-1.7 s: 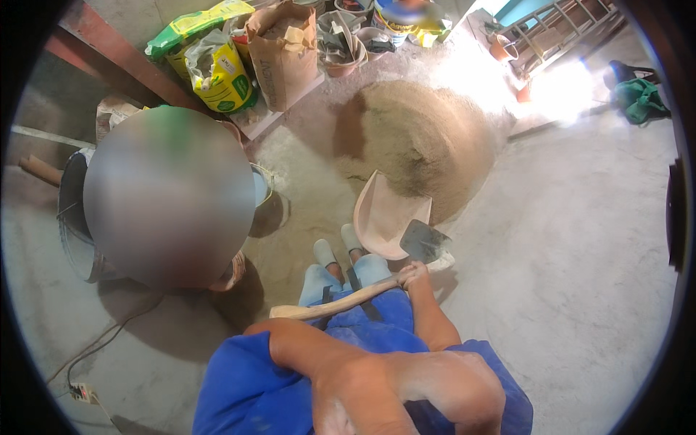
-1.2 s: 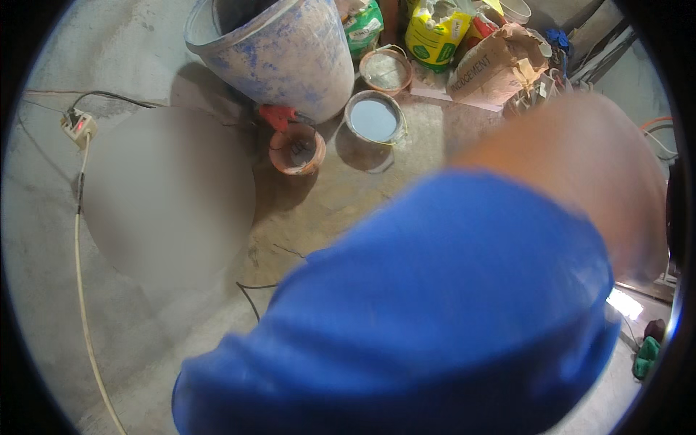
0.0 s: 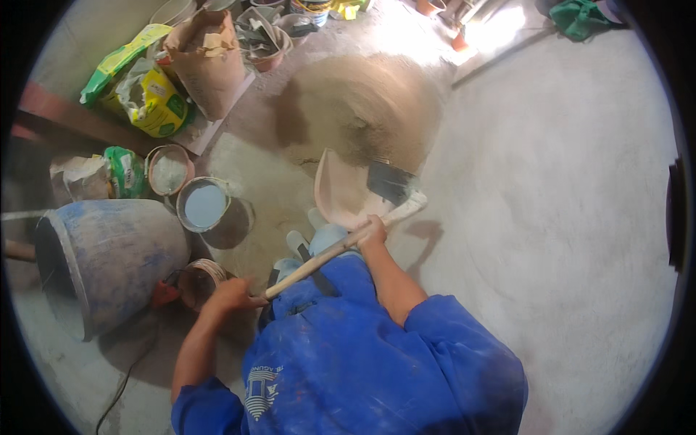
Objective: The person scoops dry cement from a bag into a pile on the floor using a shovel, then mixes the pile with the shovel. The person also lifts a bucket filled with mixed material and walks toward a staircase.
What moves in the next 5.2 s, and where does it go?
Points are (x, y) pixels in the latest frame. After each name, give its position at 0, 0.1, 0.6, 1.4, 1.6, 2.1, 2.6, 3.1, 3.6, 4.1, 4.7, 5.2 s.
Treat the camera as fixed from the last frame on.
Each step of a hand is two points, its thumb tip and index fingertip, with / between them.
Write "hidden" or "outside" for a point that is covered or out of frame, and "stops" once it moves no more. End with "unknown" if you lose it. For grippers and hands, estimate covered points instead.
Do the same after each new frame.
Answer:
wooden-handled hoe-style shovel: (343, 246) (342, 236) (316, 156) (249, 72) (258, 105) (361, 131) (281, 94) (208, 41) (193, 47) (172, 57) (164, 58) (162, 24)
left hand: (269, 302)/(261, 270) (262, 299)/(257, 284) (233, 229)/(230, 226) unknown
right hand: (371, 212)/(372, 217) (372, 203)/(371, 208) (346, 126)/(348, 133) (264, 44)/(269, 47) (292, 75)/(294, 78) (326, 138)/(327, 142) (299, 73)/(305, 79) (211, 23)/(223, 23) (198, 35)/(208, 35) (189, 53)/(198, 56) (185, 57)/(189, 63) (190, 31)/(191, 36)

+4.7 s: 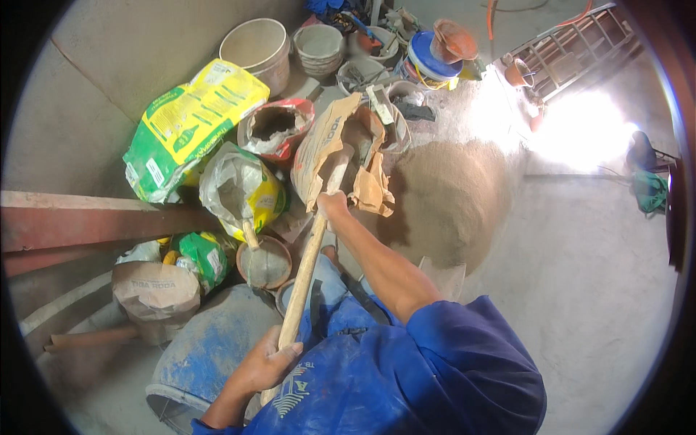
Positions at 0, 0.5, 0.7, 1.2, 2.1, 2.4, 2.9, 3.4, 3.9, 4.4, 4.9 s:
wooden-handled hoe-style shovel: (316, 234) (326, 203) (329, 187) (373, 114) (479, 292) (430, 299) (415, 300) (415, 298) (372, 227) (341, 195) (335, 204)
left hand: (298, 347)/(295, 336) (312, 317)/(309, 253) (333, 276)/(344, 232) outside/(505, 115) (497, 339)/(481, 316) (389, 318)/(389, 308) (361, 278)/(361, 277) (334, 304)/(333, 301) (306, 327)/(301, 323) (309, 311)/(306, 307) (313, 327)/(306, 319)
right hand: (320, 196)/(322, 198) (328, 158)/(327, 162) (335, 138)/(333, 142) (372, 100)/(369, 102) (470, 268)/(464, 266) (440, 289)/(438, 292) (432, 297)/(429, 299) (441, 288)/(437, 292) (361, 223)/(367, 223) (333, 182)/(337, 180) (336, 174)/(338, 177)

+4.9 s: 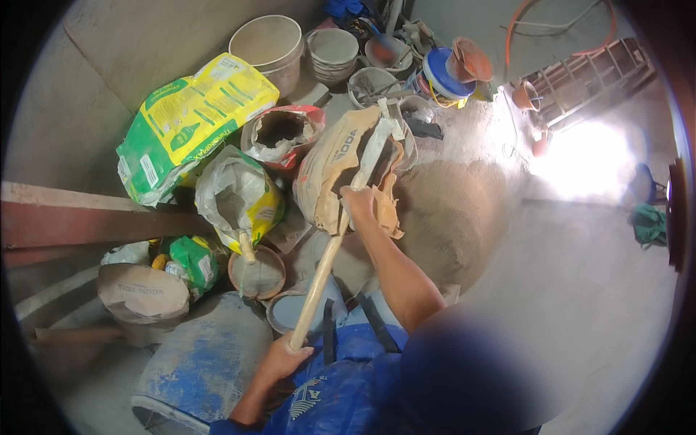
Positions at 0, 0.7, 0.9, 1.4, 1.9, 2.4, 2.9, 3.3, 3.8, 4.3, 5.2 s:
wooden-handled hoe-style shovel: (343, 223) (329, 234) (317, 243) (330, 223) (340, 194) (418, 138) (542, 259) (485, 317) (412, 320) (424, 327) (376, 249)
left hand: (311, 350)/(304, 341) (304, 371)/(295, 357) (303, 372)/(295, 358) (307, 397)/(286, 315) (383, 369)/(369, 276) unknown
right hand: (345, 190)/(346, 193) (328, 197)/(334, 201) (314, 197)/(323, 201) (326, 174)/(321, 178) (336, 147)/(332, 151) (390, 114)/(384, 114) (497, 194)/(488, 187) (471, 288)/(466, 289) (424, 313)/(422, 315) (440, 323)/(435, 326) (363, 250)/(369, 250)

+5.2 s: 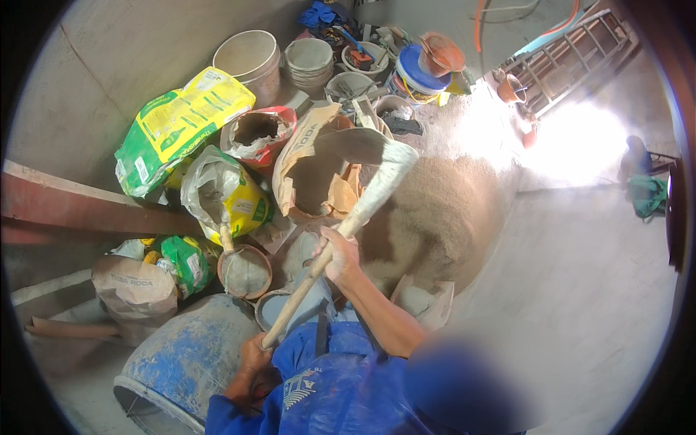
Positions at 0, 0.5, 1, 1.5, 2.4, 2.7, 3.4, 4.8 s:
wooden-handled hoe-style shovel: (344, 233) (328, 226) (317, 217) (310, 212) (289, 243) (285, 249) (281, 206) (492, 273)
left hand: (273, 348)/(273, 338) (268, 337)/(267, 331) (259, 334)/(262, 327) (272, 323)/(273, 318) (272, 345)/(266, 338) (268, 348)/(263, 339) (231, 317)/(230, 261) (578, 331)/(537, 333)
right hand: (324, 230)/(331, 231) (313, 212)/(323, 213) (301, 206)/(307, 206) (309, 184)/(315, 181) (301, 193)/(296, 198) (291, 195)/(294, 202) (292, 169)/(291, 172) (467, 231)/(464, 231)

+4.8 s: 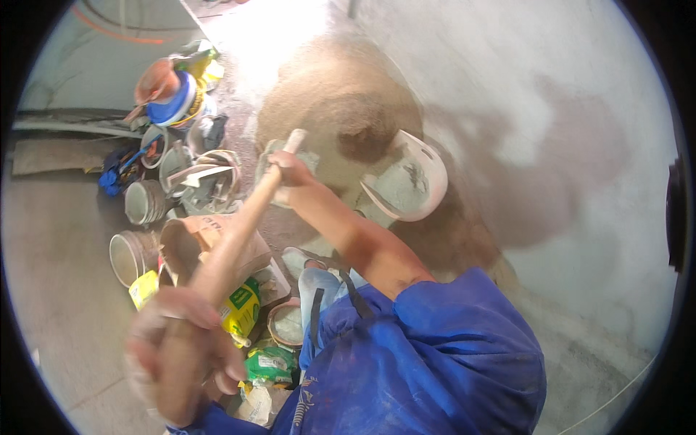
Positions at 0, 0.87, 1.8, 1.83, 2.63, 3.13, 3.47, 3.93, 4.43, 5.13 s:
wooden-handled hoe-style shovel: (256, 204) (399, 206) (271, 252) (264, 256) (231, 272) (253, 290) (251, 299) (248, 314) (197, 312) (126, 305)
left hand: (131, 342)/(207, 312) (345, 262)/(345, 259) (336, 349)/(332, 348) (336, 349)/(332, 348) (316, 341)/(318, 342) (302, 342)/(305, 343) (299, 358)/(301, 359) (291, 374)/(291, 372) (200, 400)/(197, 370) (71, 373)/(82, 351)
right hand: (269, 156)/(271, 158) (407, 184)/(408, 188) (247, 271)/(254, 267) (237, 278)/(244, 273) (216, 289)/(217, 285) (224, 257)/(229, 256) (229, 263)/(233, 264) (228, 278)/(233, 277) (201, 273)/(202, 275) (154, 258)/(156, 261)

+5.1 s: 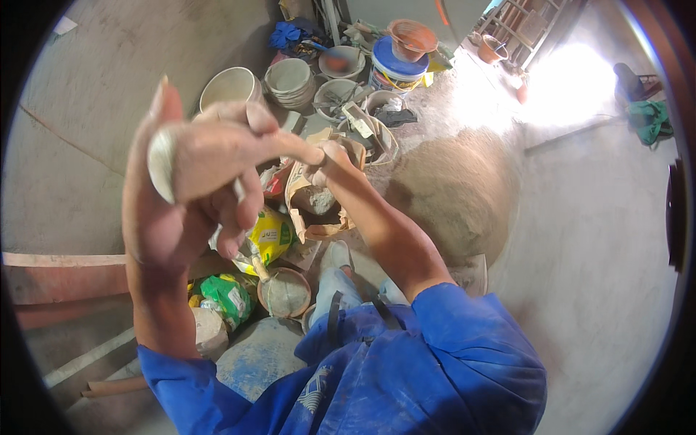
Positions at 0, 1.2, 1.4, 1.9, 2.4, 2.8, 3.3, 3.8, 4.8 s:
wooden-handled hoe-style shovel: (291, 147) (465, 284) (448, 294) (456, 304) (437, 296) (374, 241) (331, 226) (332, 236) (316, 259)
left hand: (156, 83)/(260, 112) (440, 315)/(435, 296) (401, 312)/(401, 307) (389, 290)/(392, 288) (362, 321)/(355, 318) (329, 347)/(326, 343) (320, 339)/(317, 337) (321, 327)/(316, 326) (321, 355)/(315, 351)
right hand: (313, 142)/(311, 146) (467, 271)/(466, 273) (455, 287)/(455, 289) (469, 297)/(466, 301) (460, 276)/(457, 282) (355, 239)/(360, 241) (315, 228)/(314, 230) (324, 215)/(325, 221) (315, 232)/(315, 235)

